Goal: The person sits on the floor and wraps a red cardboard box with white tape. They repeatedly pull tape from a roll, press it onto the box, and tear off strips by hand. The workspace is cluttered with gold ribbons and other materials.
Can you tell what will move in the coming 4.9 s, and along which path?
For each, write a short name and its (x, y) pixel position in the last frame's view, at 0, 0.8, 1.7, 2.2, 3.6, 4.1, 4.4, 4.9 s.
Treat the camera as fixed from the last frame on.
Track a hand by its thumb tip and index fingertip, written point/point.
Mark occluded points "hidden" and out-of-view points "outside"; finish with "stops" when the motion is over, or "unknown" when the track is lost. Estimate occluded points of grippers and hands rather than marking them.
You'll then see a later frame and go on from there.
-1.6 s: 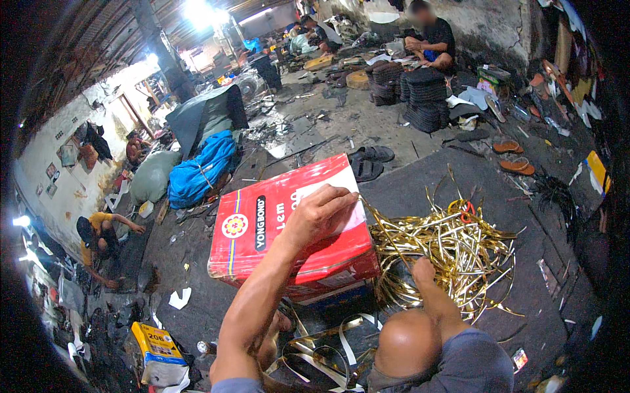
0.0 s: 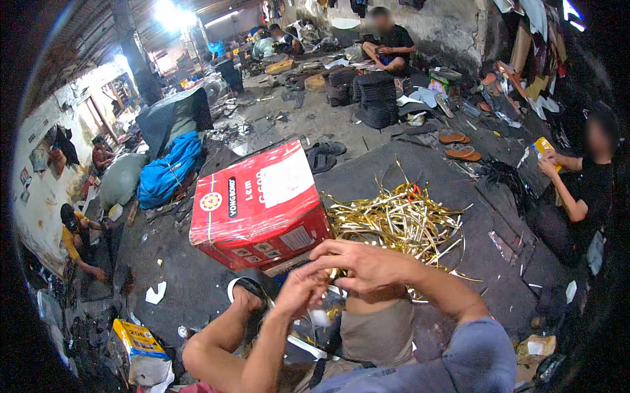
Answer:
gold and white strip: (320, 300) (202, 219) (210, 210) (213, 208) (215, 208) (223, 211) (249, 206) (326, 195)
left hand: (325, 275)/(326, 278) (163, 219)/(160, 212) (292, 186)/(291, 183) (292, 185)/(291, 184) (304, 172)/(304, 175) stops
right hand: (339, 276)/(316, 263) (290, 174)/(288, 167) (300, 185)/(304, 182) (300, 182)/(302, 177) (318, 155)/(319, 173) (315, 166)/(319, 174) (326, 192)/(326, 198) (350, 245)/(351, 246)

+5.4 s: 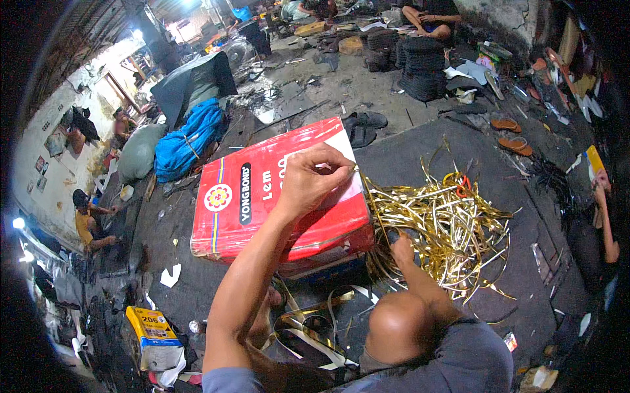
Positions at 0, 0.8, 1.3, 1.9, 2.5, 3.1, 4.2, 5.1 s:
gold and white strip: (372, 201) (383, 210) (402, 232) (496, 232) hidden hidden hidden hidden
gold and white strip: hidden (366, 301) (366, 301) (366, 301) (339, 305) outside (185, 228) (199, 224)
left hand: (347, 170)/(348, 167) (340, 179)/(347, 169) (373, 183)/(362, 151) (347, 306)/(334, 300) (352, 302)/(333, 295) (325, 275)/(325, 266) (335, 175)/(334, 170) (332, 176)/(329, 176)
right hand: (394, 245)/(397, 245) (410, 237)/(413, 236) (423, 234)/(426, 233) (528, 203)/(526, 203) (420, 317)/(418, 307) (335, 276)/(327, 260) (348, 174)/(350, 163) (345, 169)/(349, 164)

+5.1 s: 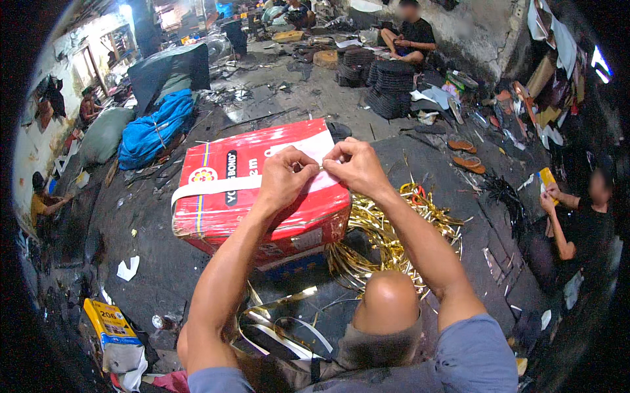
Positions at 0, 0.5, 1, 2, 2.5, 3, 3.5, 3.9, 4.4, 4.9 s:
gold and white strip: (212, 187) (216, 185) (217, 184) (255, 186) (331, 196) (344, 202) (358, 246) (441, 255) hidden hidden
gold and white strip: hidden hidden hidden (295, 290) (295, 290) (295, 290) (295, 290) (298, 293) (342, 291) (232, 247)
left hand: (314, 168)/(311, 168) (321, 163)/(317, 162) (335, 160)/(333, 158) (331, 162)/(332, 161) (320, 165)/(322, 163) (328, 167)/(335, 158) (341, 181)/(348, 162) (286, 298)/(280, 285) (355, 294)/(350, 296) (240, 265)/(239, 232)
right hand: (326, 163)/(329, 160) (326, 157)/(338, 162) (346, 154)/(346, 163) (339, 204)/(336, 210) (344, 248)/(348, 248) (352, 244)/(359, 241) (371, 240)/(373, 243) (469, 224)/(469, 225) (417, 266)/(416, 246) (342, 225)/(343, 215)

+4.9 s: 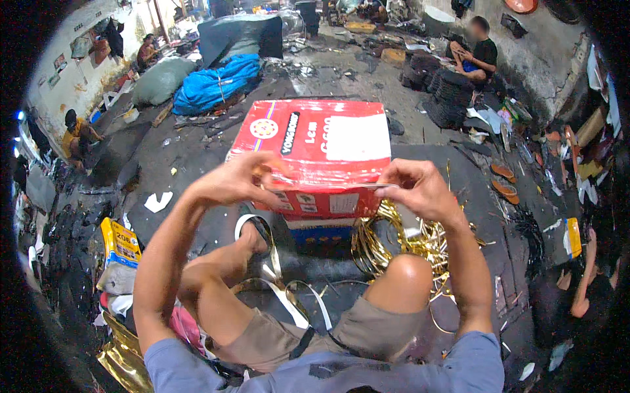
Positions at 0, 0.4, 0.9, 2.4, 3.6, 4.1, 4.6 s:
gold and white strip: (276, 189) (261, 140) (256, 138) (262, 138) (265, 145) (382, 153) (376, 187)
left hand: (278, 207)/(286, 179) (213, 129)/(210, 120) (369, 143)/(370, 137) (370, 140)/(371, 138) (381, 142)/(379, 143) stops
right hand: (379, 195)/(382, 187) (371, 143)/(370, 136) (378, 145)/(384, 136) (388, 135)/(394, 137) (388, 141)/(386, 149) (372, 212)/(374, 216) (373, 235)/(374, 237)

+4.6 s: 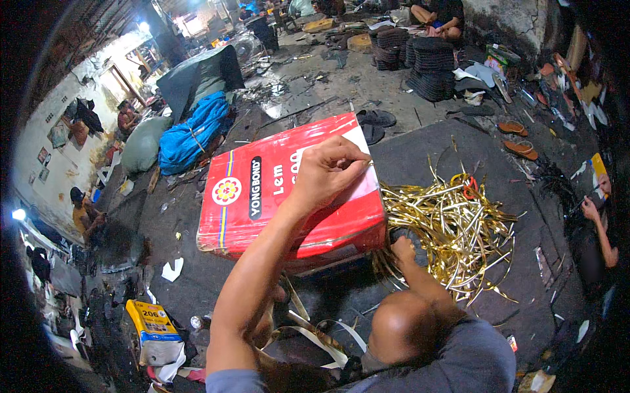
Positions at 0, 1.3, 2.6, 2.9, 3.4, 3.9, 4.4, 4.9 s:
gold and white strip: (383, 201) (410, 241) hidden hidden hidden hidden hidden hidden
gold and white strip: hidden hidden (255, 243) (235, 191) stops
left hand: (363, 164)/(365, 160) (392, 189)/(386, 152) (235, 243)/(236, 209) (199, 184)/(198, 170) (349, 173)/(344, 165) (345, 181)/(345, 174) (354, 176)/(351, 175) (353, 172)/(347, 171)
right hand: (396, 244)/(399, 246) (424, 239)/(428, 241) (342, 252)/(348, 247) (327, 171)/(338, 174) (351, 170)/(358, 164) (356, 181)/(364, 175) (363, 177)/(366, 169) (365, 164)/(375, 162)

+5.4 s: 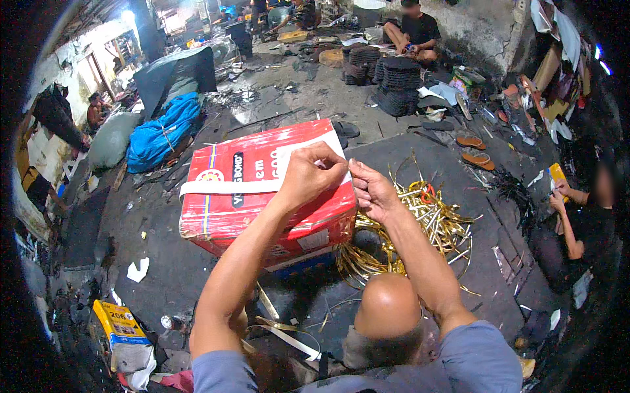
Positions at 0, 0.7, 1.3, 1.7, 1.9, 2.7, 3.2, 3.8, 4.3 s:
gold and white strip: (219, 188) (221, 194) (341, 180) (344, 201) (349, 205) (356, 218) (385, 234) (452, 246) hidden
gold and white strip: hidden hidden hidden hidden hidden hidden hidden (308, 348) (312, 211)
left hand: (341, 166)/(339, 169) (335, 166)/(334, 167) (334, 165)/(335, 164) (332, 164)/(333, 163) (332, 168)/(337, 162) (335, 185)/(341, 166) (335, 216)/(333, 183) (318, 322)/(320, 317) (297, 208)/(273, 205)
right hand: (349, 160)/(355, 170) (343, 166)/(344, 173) (349, 227)/(350, 230) (361, 246)/(363, 248) (363, 250)/(366, 247) (380, 242)/(384, 242) (398, 231)/(399, 232) (466, 210)/(467, 208) (361, 231)/(348, 214)

